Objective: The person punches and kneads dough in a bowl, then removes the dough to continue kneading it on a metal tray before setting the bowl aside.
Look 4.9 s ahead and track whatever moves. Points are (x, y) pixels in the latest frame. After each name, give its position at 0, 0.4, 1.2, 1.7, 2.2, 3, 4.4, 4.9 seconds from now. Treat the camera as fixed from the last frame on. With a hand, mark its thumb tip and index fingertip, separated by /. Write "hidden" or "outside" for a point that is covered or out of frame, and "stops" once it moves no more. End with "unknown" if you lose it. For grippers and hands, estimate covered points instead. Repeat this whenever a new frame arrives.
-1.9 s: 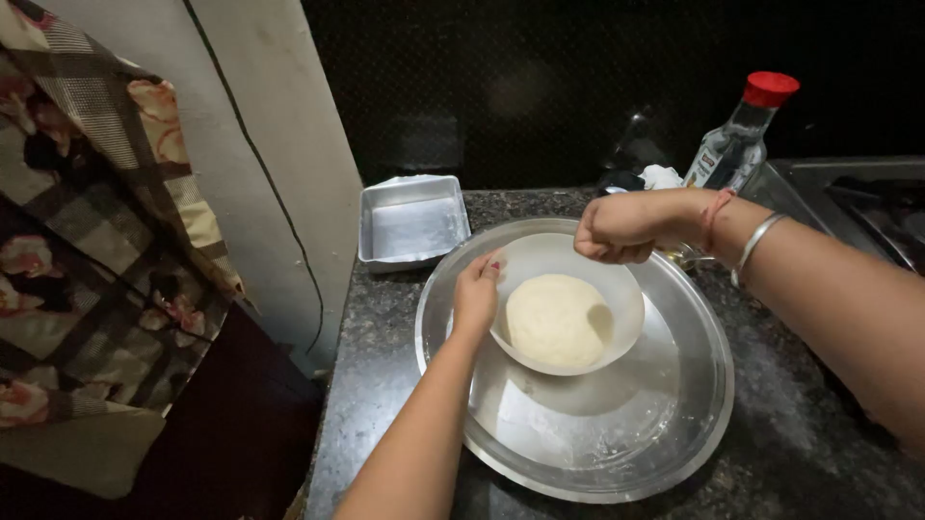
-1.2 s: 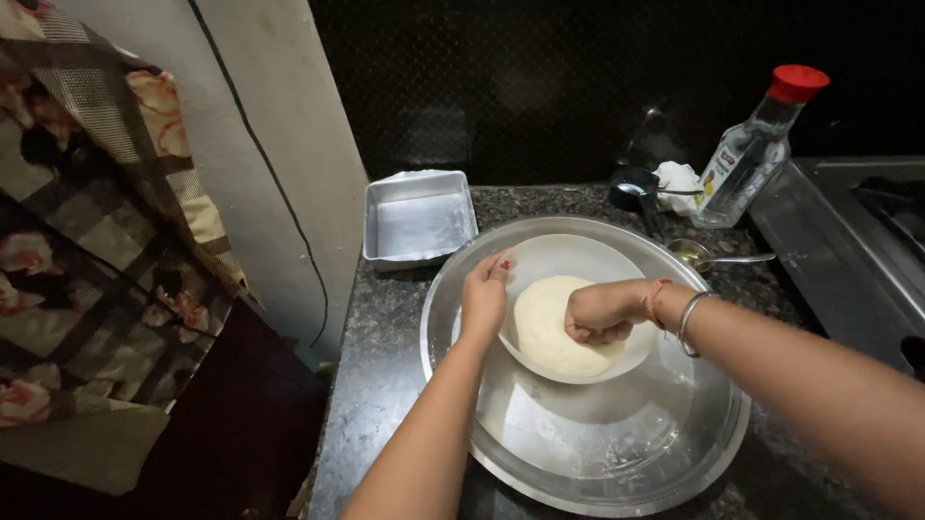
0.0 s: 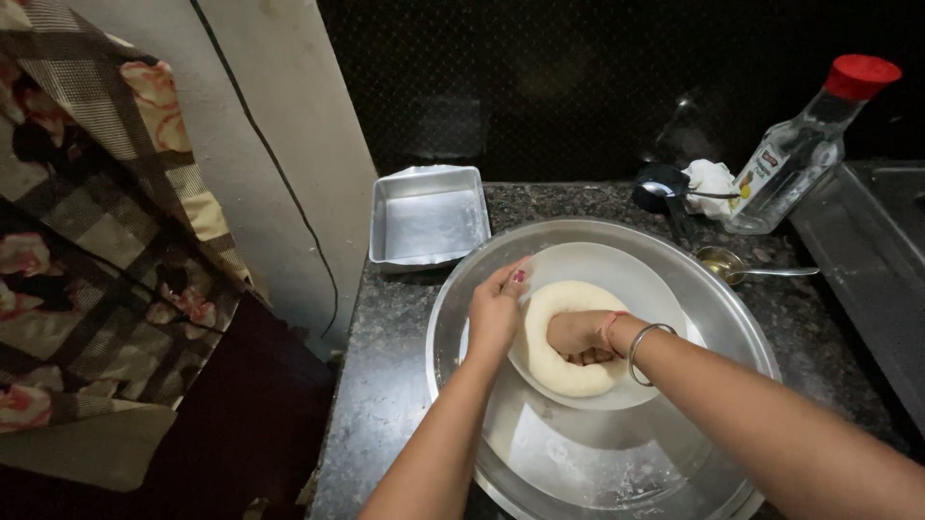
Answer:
pale dough ball: (575, 338) (584, 336) (591, 334) (590, 337) (594, 339) stops
translucent white plastic bowl: (594, 325) (602, 321) (604, 320) (604, 322) (610, 327) (611, 327) stops
left hand: (520, 275)/(526, 259) (524, 274)/(531, 255) (524, 278)/(531, 253) (523, 279)/(529, 256) (532, 282)/(538, 259) (534, 281)/(538, 260) (529, 293)/(537, 263) (528, 297)/(536, 265)
right hand: (618, 362)/(630, 363) (584, 336)/(596, 338) (590, 255)/(607, 261) (555, 331)/(558, 343) (562, 343)/(570, 350) (584, 353)/(592, 359) (590, 382)/(596, 384) (588, 369)/(595, 368)

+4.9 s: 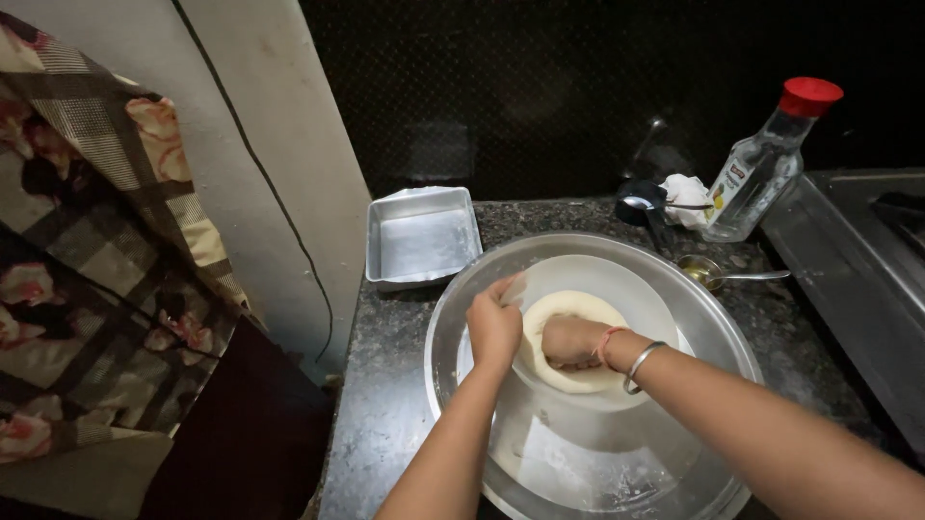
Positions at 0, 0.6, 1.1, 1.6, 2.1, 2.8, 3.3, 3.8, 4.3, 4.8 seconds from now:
pale dough ball: (575, 341) (577, 342) (578, 356) (579, 363) (578, 365) (584, 375) (589, 379) (589, 375) stops
translucent white plastic bowl: (591, 334) (592, 333) (592, 345) (594, 350) (595, 353) (600, 363) (604, 362) stops
left hand: (509, 303)/(515, 273) (507, 308)/(515, 275) (516, 309)/(517, 282) (510, 315)/(520, 281) (509, 321)/(525, 283) (521, 320)/(529, 290) stops
right hand: (568, 371)/(575, 369) (568, 365)/(577, 360) (583, 315)/(590, 314) (573, 353)/(582, 339) (570, 369)/(572, 367) (569, 360)/(576, 361) (557, 349)/(561, 351) (571, 379)/(573, 376) (595, 374)/(598, 373) (586, 397)/(593, 397)

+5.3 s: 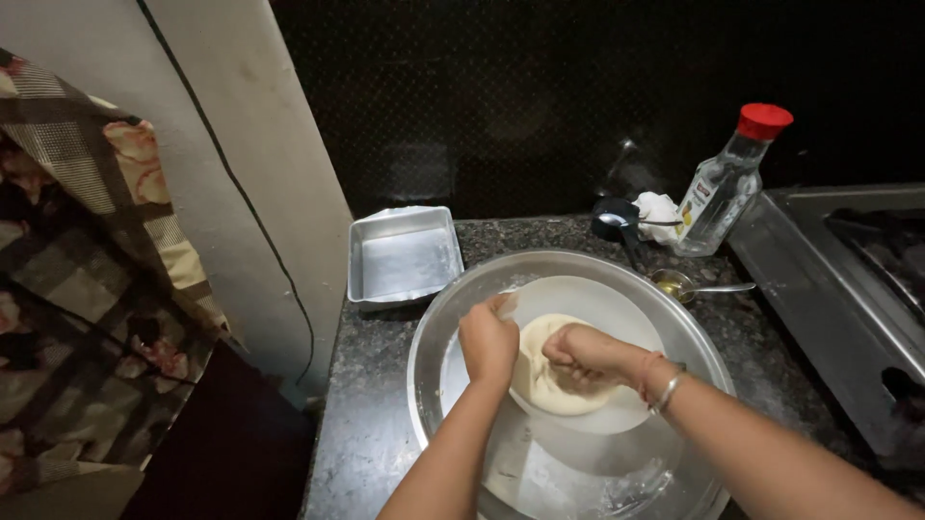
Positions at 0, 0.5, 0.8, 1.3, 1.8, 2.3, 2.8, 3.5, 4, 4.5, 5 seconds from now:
right hand: (562, 372)/(572, 369) (537, 363)/(544, 368) (566, 384)/(568, 386) (605, 352)/(612, 353) (570, 369)/(575, 373) (565, 349)/(576, 343) (557, 339)/(561, 339) (555, 338)/(575, 347) (533, 349)/(538, 363) (550, 357)/(553, 365) (580, 425)/(589, 436)

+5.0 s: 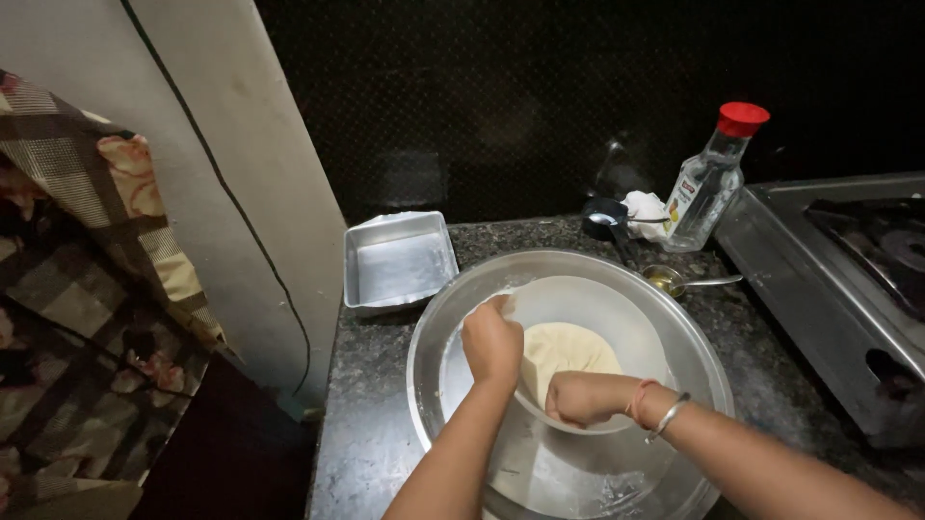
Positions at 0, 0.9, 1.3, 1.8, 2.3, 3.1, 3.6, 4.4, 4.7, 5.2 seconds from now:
right hand: (572, 423)/(580, 434) (553, 368)/(558, 370) (621, 388)/(625, 392) (565, 374)/(578, 377) (558, 369)/(559, 367) (562, 354)/(565, 363) (558, 343)/(569, 344) (551, 367)/(553, 367) (565, 336)/(551, 340) (544, 338)/(569, 328)

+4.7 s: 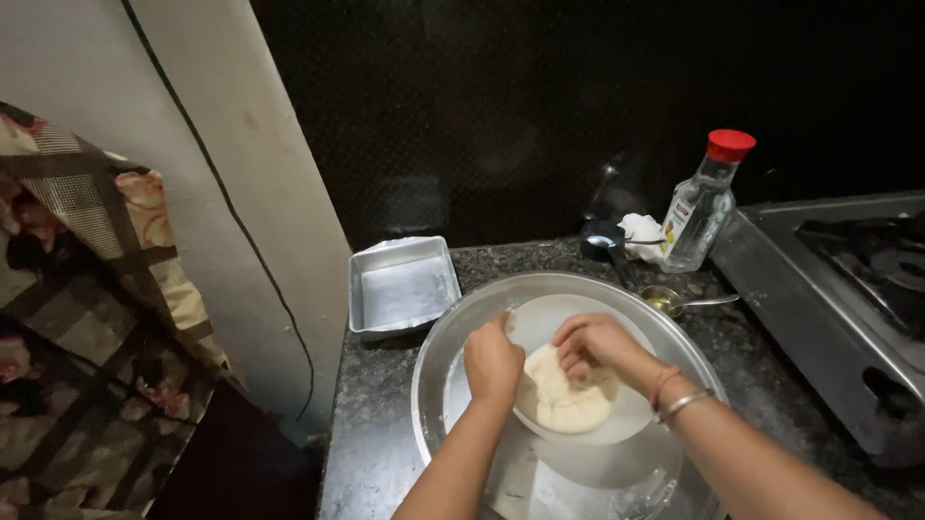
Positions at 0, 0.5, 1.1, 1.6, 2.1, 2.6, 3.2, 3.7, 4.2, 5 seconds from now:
left hand: (504, 344)/(506, 314) (502, 344)/(504, 311) (504, 342)/(506, 311) (547, 278)/(529, 298) (623, 286)/(639, 301) (658, 314)/(664, 330) (544, 347)/(544, 342) (558, 382)/(549, 353) (541, 358)/(541, 345) (560, 391)/(543, 358)
right hand: (563, 357)/(549, 362) (542, 360)/(566, 349) (547, 367)/(552, 352) (560, 260)/(552, 254) (580, 195)/(569, 200) (581, 187)/(573, 191) (555, 343)/(564, 329) (559, 341)/(567, 365) (561, 386)/(557, 358) (568, 357)/(556, 336)

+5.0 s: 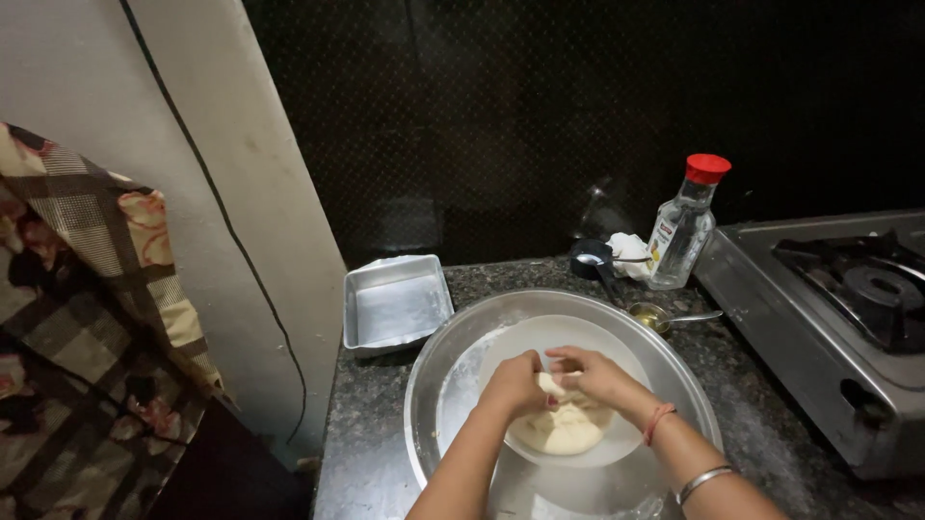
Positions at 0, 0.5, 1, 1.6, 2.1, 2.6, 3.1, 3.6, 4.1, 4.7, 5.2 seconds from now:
pale dough ball: (559, 415) (553, 424) (558, 416) (556, 424) (545, 431) (544, 332) (541, 353) (523, 371) (537, 376) stops
translucent white plastic bowl: (567, 391) (567, 391) (567, 391) (564, 403) (560, 411) (546, 403) (550, 411) stops
left hand: (553, 408)/(536, 375) (546, 426)/(541, 407) (546, 372)/(526, 375) (527, 330)/(535, 368) (512, 322)/(537, 372) (492, 325)/(529, 386) (498, 328)/(535, 385) (499, 322)/(540, 361) (514, 357)/(538, 326) (496, 319)/(515, 337) (518, 342)/(521, 351)
right hand: (560, 375)/(549, 354) (561, 415)/(554, 391) (571, 382)/(561, 378) (556, 401)/(554, 379) (552, 440)/(532, 400) (573, 338)/(578, 318) (564, 345)/(567, 323) (549, 409)/(551, 372) (590, 331)/(574, 324) (581, 337)/(565, 341) (575, 358)/(564, 342)

